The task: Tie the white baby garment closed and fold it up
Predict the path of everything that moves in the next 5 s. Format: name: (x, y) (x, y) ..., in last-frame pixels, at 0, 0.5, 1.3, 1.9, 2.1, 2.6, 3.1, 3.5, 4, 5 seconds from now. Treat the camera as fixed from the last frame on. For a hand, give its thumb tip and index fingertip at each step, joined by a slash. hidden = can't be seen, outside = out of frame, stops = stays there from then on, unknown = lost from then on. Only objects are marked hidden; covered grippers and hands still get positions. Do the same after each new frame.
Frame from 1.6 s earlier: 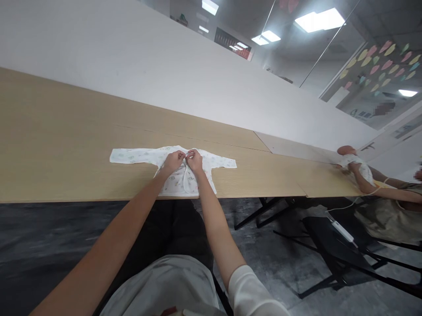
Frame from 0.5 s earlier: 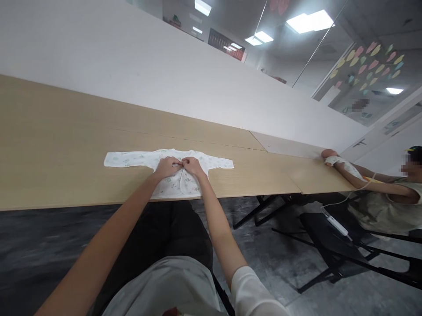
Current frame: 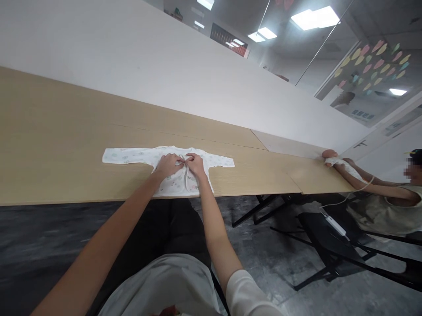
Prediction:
left hand: (183, 164)/(184, 164) (182, 164)/(184, 163) (185, 161)/(183, 162) (180, 164)/(181, 164) (179, 163)/(180, 163) (181, 163)/(184, 161) (179, 173)/(183, 174) stops
right hand: (186, 162)/(184, 156) (188, 163)/(186, 156) (185, 163)/(184, 157) (186, 164)/(186, 158) (188, 164)/(186, 159) (186, 162)/(184, 164) (181, 173)/(183, 168) (189, 173)/(185, 167) (185, 171)/(187, 165) (186, 174)/(185, 168)

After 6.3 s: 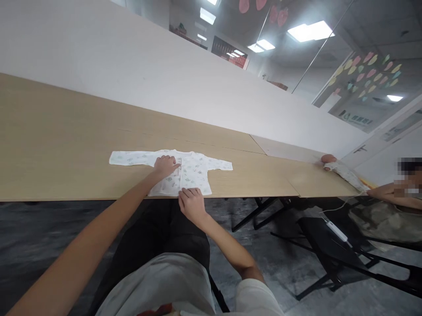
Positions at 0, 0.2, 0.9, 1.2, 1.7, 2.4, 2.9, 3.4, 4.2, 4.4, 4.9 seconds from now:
white patterned baby shirt: (183, 173) (182, 173) (180, 174) (179, 172) (178, 132) (175, 168) stops
left hand: (179, 165)/(174, 165) (177, 168)/(176, 166) (156, 159)/(152, 152) (153, 158)/(150, 153) (136, 121)/(130, 118) (113, 171)/(115, 171) (95, 164)/(95, 159) (98, 166)/(102, 159) (102, 165)/(104, 164) stops
right hand: (180, 195)/(179, 196) (190, 177)/(190, 179) (204, 160)/(205, 159) (207, 161)/(209, 162) (220, 136)/(220, 136) (226, 173)/(222, 173) (235, 173)/(234, 170) (233, 171)/(232, 171) (177, 175)/(169, 171) (176, 173)/(169, 170) (168, 178)/(166, 178)

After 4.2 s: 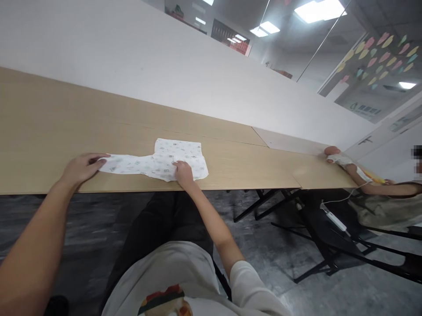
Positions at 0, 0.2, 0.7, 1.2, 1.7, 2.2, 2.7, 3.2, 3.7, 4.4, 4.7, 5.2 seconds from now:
left hand: (105, 159)/(107, 158) (104, 159)/(106, 158) (106, 159)/(107, 156) (171, 146)/(174, 142) (164, 165)/(165, 160) (156, 165)/(159, 158) (150, 179)/(154, 175) (155, 175)/(160, 174) (151, 174)/(157, 175) (151, 177)/(156, 178) (176, 175)/(177, 172) (180, 162)/(181, 165)
right hand: (179, 168)/(171, 165) (178, 166)/(171, 163) (171, 171)/(168, 171) (176, 145)/(171, 147) (189, 163)/(185, 155) (197, 164)/(194, 165) (211, 175)/(202, 174) (208, 174)/(202, 173) (208, 176)/(202, 174) (208, 177)/(200, 176) (195, 176)/(192, 175) (189, 176)/(189, 174)

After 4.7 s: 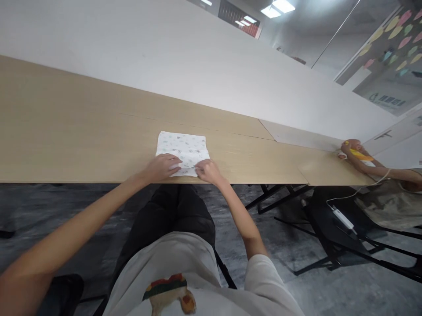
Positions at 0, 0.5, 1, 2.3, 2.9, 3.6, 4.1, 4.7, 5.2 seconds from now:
left hand: (178, 167)/(180, 165) (183, 155)/(183, 158) (167, 140)/(168, 145) (149, 173)/(155, 169) (146, 159)/(157, 157) (159, 143)/(156, 132) (157, 142)/(152, 131) (157, 144)/(156, 137) (149, 140)/(150, 139)
right hand: (198, 169)/(195, 169) (192, 169)/(192, 167) (175, 162)/(175, 165) (212, 173)/(202, 170) (212, 160)/(206, 160) (202, 145)/(203, 142) (203, 145)/(204, 142) (204, 149)/(203, 147) (210, 150)/(208, 150)

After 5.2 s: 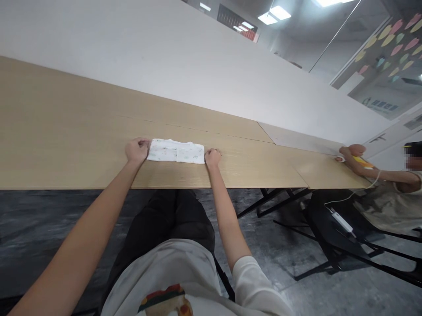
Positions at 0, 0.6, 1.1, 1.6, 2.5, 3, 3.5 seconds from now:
white patterned baby shirt: (176, 152) (176, 151) (176, 152) (175, 152) (178, 157) (181, 114) (178, 156)
left hand: (147, 143)/(148, 142) (147, 144)/(150, 142) (148, 145)/(151, 144) (151, 144)/(153, 142) (158, 147)/(158, 147) (151, 83)/(146, 82) (159, 126)/(152, 121)
right hand: (210, 153)/(207, 153) (211, 149)/(207, 150) (204, 149)/(202, 149) (198, 155)/(198, 147) (201, 153)/(200, 151) (216, 96)/(220, 103) (210, 131)/(215, 134)

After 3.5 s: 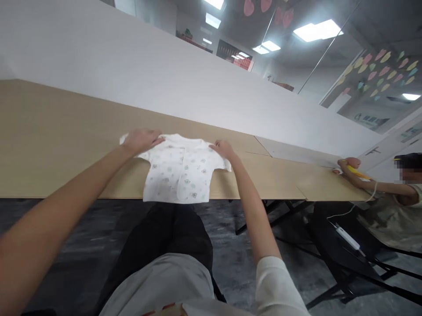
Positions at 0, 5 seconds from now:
left hand: (163, 141)/(157, 137) (181, 140)/(185, 141)
right hand: (209, 145)/(214, 148) (170, 154)/(170, 153)

